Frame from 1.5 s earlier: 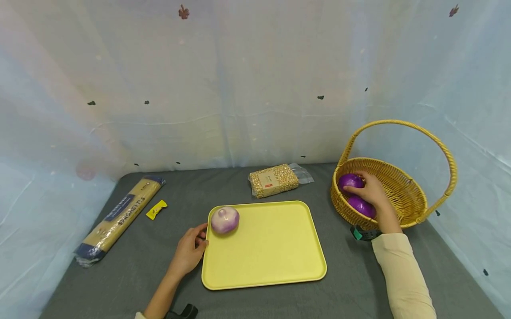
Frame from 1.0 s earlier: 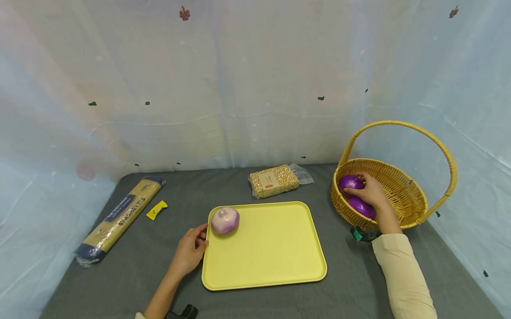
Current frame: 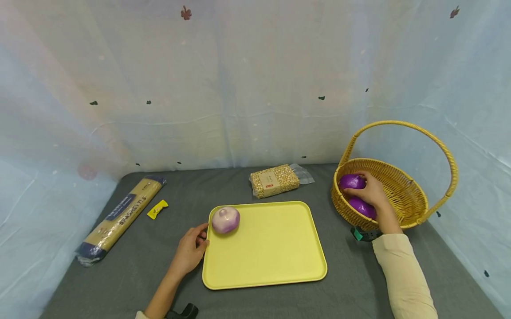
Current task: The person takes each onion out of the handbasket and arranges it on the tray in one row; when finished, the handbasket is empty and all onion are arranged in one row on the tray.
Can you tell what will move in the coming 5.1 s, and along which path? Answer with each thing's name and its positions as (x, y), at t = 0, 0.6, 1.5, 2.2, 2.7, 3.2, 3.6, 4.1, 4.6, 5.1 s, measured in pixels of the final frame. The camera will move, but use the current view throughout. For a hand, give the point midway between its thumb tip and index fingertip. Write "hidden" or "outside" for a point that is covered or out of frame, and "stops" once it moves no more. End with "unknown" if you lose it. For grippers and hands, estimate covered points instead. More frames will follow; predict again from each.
dark purple onion: (352, 184) (356, 177) (347, 172) (331, 174) (319, 175) (304, 178) (297, 182) (289, 188) (283, 194) (277, 199)
right hand: (349, 181) (353, 174) (343, 170) (326, 173) (314, 175) (300, 177) (293, 182) (285, 187) (278, 193) (271, 199)

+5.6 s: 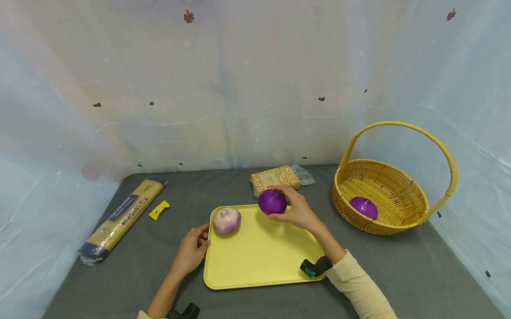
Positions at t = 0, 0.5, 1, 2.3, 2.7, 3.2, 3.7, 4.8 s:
dark purple onion: (272, 203) (268, 207) (265, 210) (263, 216) stops
right hand: (266, 203) (263, 207) (260, 211) (257, 217) stops

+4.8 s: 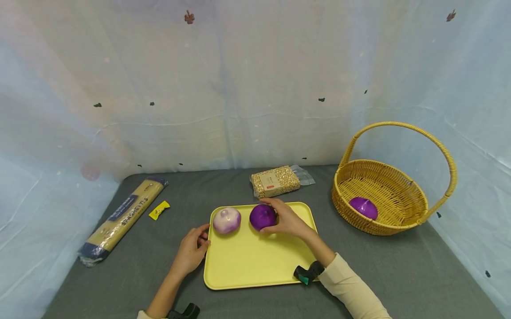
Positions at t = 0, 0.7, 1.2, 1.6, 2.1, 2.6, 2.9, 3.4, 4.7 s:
right hand: (258, 216) (260, 211) (272, 200) (289, 194) (309, 187) (327, 181) (337, 179) (352, 177) (371, 181)

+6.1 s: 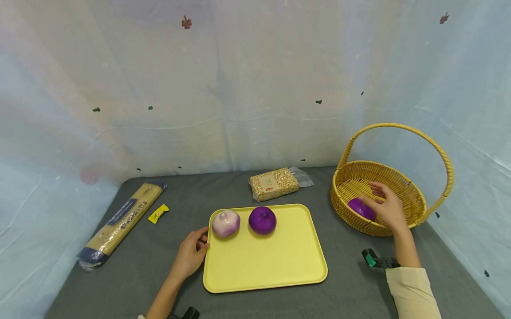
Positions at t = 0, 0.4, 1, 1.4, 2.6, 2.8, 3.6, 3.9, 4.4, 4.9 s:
glossy purple onion: (362, 210) (362, 210) (362, 210) (362, 210) (361, 205) (361, 204) (364, 198) (363, 194) (358, 191) (351, 189)
right hand: (364, 190) (360, 193) (357, 196) (353, 199) (352, 202) (352, 200) (357, 191) (354, 187) (348, 184) (343, 183)

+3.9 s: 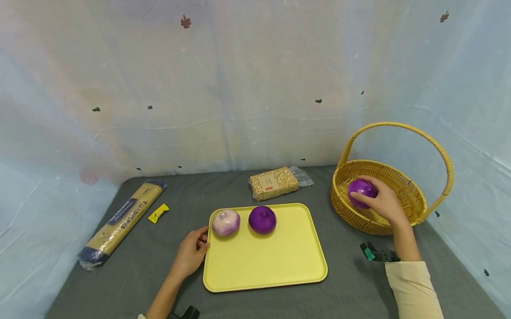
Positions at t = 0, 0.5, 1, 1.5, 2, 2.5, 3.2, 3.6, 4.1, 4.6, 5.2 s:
glossy purple onion: (363, 193) (357, 190) (351, 188) (347, 186) (340, 187) (332, 189) (319, 194) (310, 198) (301, 204) (295, 212) (296, 216)
right hand: (354, 186) (348, 184) (343, 182) (338, 181) (331, 182) (323, 184) (307, 191) (297, 196) (288, 203) (283, 211) (283, 215)

